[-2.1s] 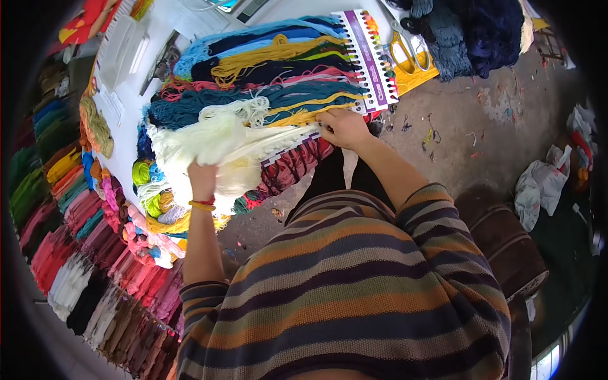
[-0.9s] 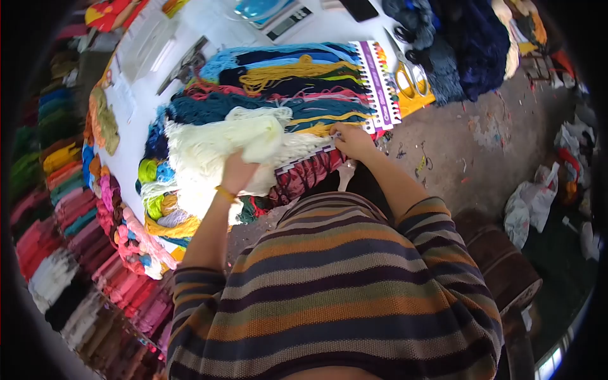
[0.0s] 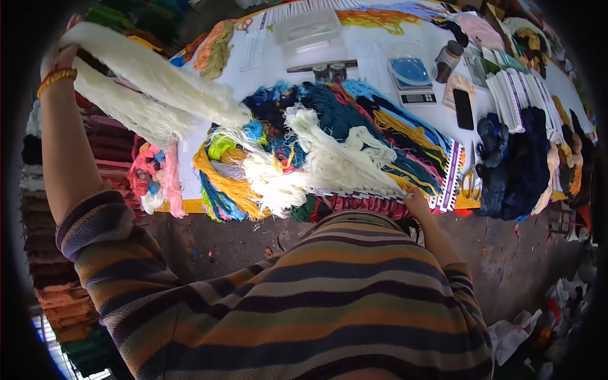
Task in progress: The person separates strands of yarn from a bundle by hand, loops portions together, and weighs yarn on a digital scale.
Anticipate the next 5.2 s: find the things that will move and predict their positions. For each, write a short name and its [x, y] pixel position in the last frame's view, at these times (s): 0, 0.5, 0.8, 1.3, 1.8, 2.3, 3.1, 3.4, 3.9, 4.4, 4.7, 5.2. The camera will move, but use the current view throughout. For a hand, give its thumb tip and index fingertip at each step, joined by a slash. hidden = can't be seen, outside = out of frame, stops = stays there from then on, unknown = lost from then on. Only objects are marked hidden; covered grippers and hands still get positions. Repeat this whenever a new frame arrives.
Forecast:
large cream yarn bundle: [147, 84] [172, 59] [219, 76] [314, 145] [326, 141] [353, 133] [256, 160] [250, 151] [359, 105] [350, 112] [342, 120] [345, 127]
small bunch of cream yarn strands: hidden hidden hidden hidden hidden hidden [474, 145] [507, 146] [487, 28] [421, 40] [411, 65] [412, 68]
right hand: [406, 199]/[410, 192] [404, 197]/[409, 189] [405, 189]/[409, 184] [360, 150]/[363, 143] [379, 150]/[382, 149] [409, 134]/[407, 143] [528, 133]/[529, 138] [545, 115]/[547, 129] unknown

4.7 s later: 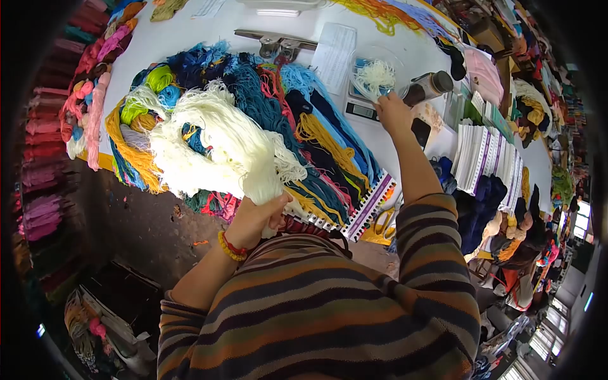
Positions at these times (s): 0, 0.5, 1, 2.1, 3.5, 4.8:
large cream yarn bundle: [231, 142] [235, 150] [243, 160] [238, 161] [195, 137] [235, 145]
left hand: [287, 197]/[289, 200] [289, 184]/[297, 179] [300, 186]/[310, 182] [295, 196]/[302, 190] [247, 142]/[243, 146] [293, 194]/[300, 187]
right hand: [378, 106]/[382, 102] [320, 175]/[321, 171] [310, 192]/[306, 195] [312, 196]/[310, 202] unknown

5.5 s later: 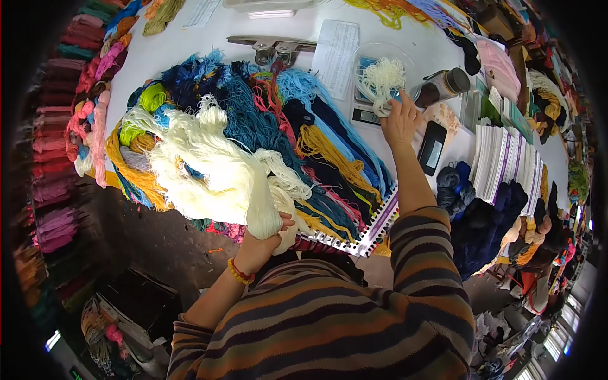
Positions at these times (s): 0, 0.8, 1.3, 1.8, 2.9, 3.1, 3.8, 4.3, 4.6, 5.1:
large cream yarn bundle: [223, 171] [179, 212] [159, 226] [140, 234] [142, 247] [143, 240] [161, 226] [161, 227] [168, 221] [163, 222]
small bunch of cream yarn strands: [383, 81] [299, 219] [257, 249] [224, 278] [235, 274] [234, 272] [253, 260] [250, 266] [257, 256] [259, 256]
left hand: [277, 240]/[289, 222] [220, 213]/[258, 206] [202, 250]/[233, 242] [185, 260]/[204, 260] [168, 263]/[207, 257] [170, 251]/[205, 255] [201, 262]/[230, 248] [204, 261]/[216, 247] [214, 255]/[224, 246] [197, 247]/[202, 251]
right hand: [389, 115]/[390, 99] [272, 235]/[270, 238] [229, 261]/[235, 255] [259, 284]/[250, 282] [213, 276]/[217, 271] [225, 281]/[224, 271] [219, 263]/[226, 258] [226, 267]/[227, 263] [226, 260]/[229, 258] [230, 259]/[234, 265]

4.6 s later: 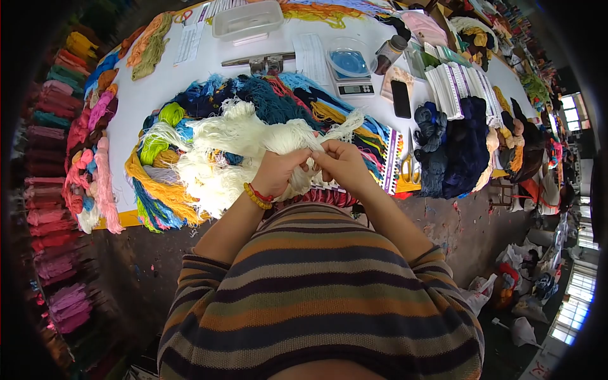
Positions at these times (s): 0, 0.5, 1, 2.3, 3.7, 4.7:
large cream yarn bundle: [257, 142] [256, 138] [222, 149] [273, 110] [272, 115] [264, 118]
small bunch of cream yarn strands: [343, 130] [345, 126] [366, 125] [408, 6] [351, 57] [353, 57]
left hand: [307, 150]/[313, 141] [290, 151]/[297, 150] [118, 141]/[123, 153] [334, 128]/[339, 129] [318, 139]/[323, 139] [312, 141]/[316, 141]
right hand: [315, 155]/[315, 159] [322, 146]/[322, 159] [420, 110]/[420, 119] unknown

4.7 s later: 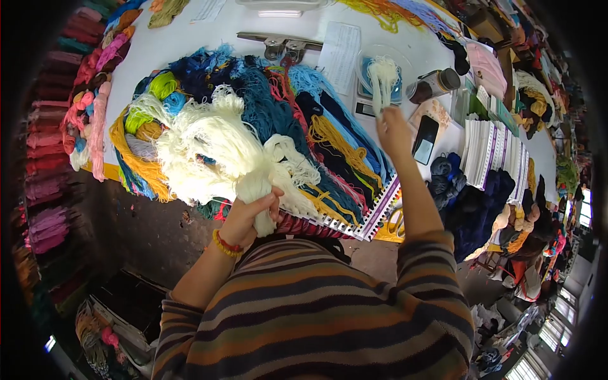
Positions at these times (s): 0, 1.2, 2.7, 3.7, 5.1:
large cream yarn bundle: [223, 150] [169, 198] [154, 220] [179, 201] [179, 193]
small bunch of cream yarn strands: [383, 81] [266, 225] [271, 214] [281, 233] [283, 223]
left hand: [271, 195]/[279, 193] [214, 218]/[237, 207] [169, 238]/[211, 202] [225, 232]/[256, 214] [224, 214]/[226, 211]
right hand: [375, 129]/[377, 126] [240, 225]/[241, 227] [243, 212]/[253, 206] [230, 240]/[241, 233] [235, 218]/[239, 221]

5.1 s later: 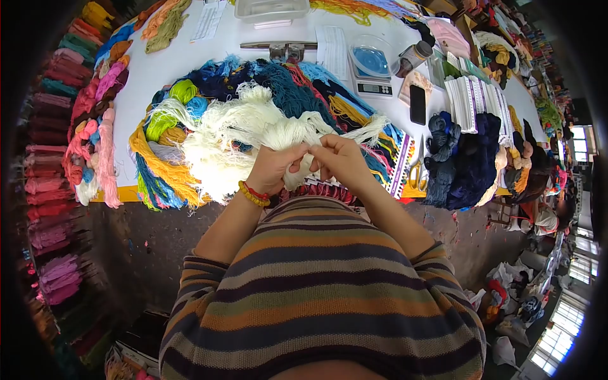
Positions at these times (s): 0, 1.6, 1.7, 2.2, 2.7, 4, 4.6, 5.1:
large cream yarn bundle: [255, 138] [162, 149] [178, 140] [289, 114] [325, 90] [307, 113] [298, 115] [283, 122]
small bunch of cream yarn strands: [361, 133] [450, 140] [466, 139] [470, 43] [388, 38] [376, 58] [378, 56] [377, 111]
left hand: [304, 145]/[305, 144] [66, 128]/[70, 131] [105, 103]/[114, 104] [350, 127]/[356, 130] [352, 110]/[369, 115] [344, 142]/[347, 150] [336, 140]/[339, 146] [329, 112]/[347, 113]
right hand: [313, 148]/[314, 155] [517, 131]/[519, 129] [520, 117]/[519, 116] unknown

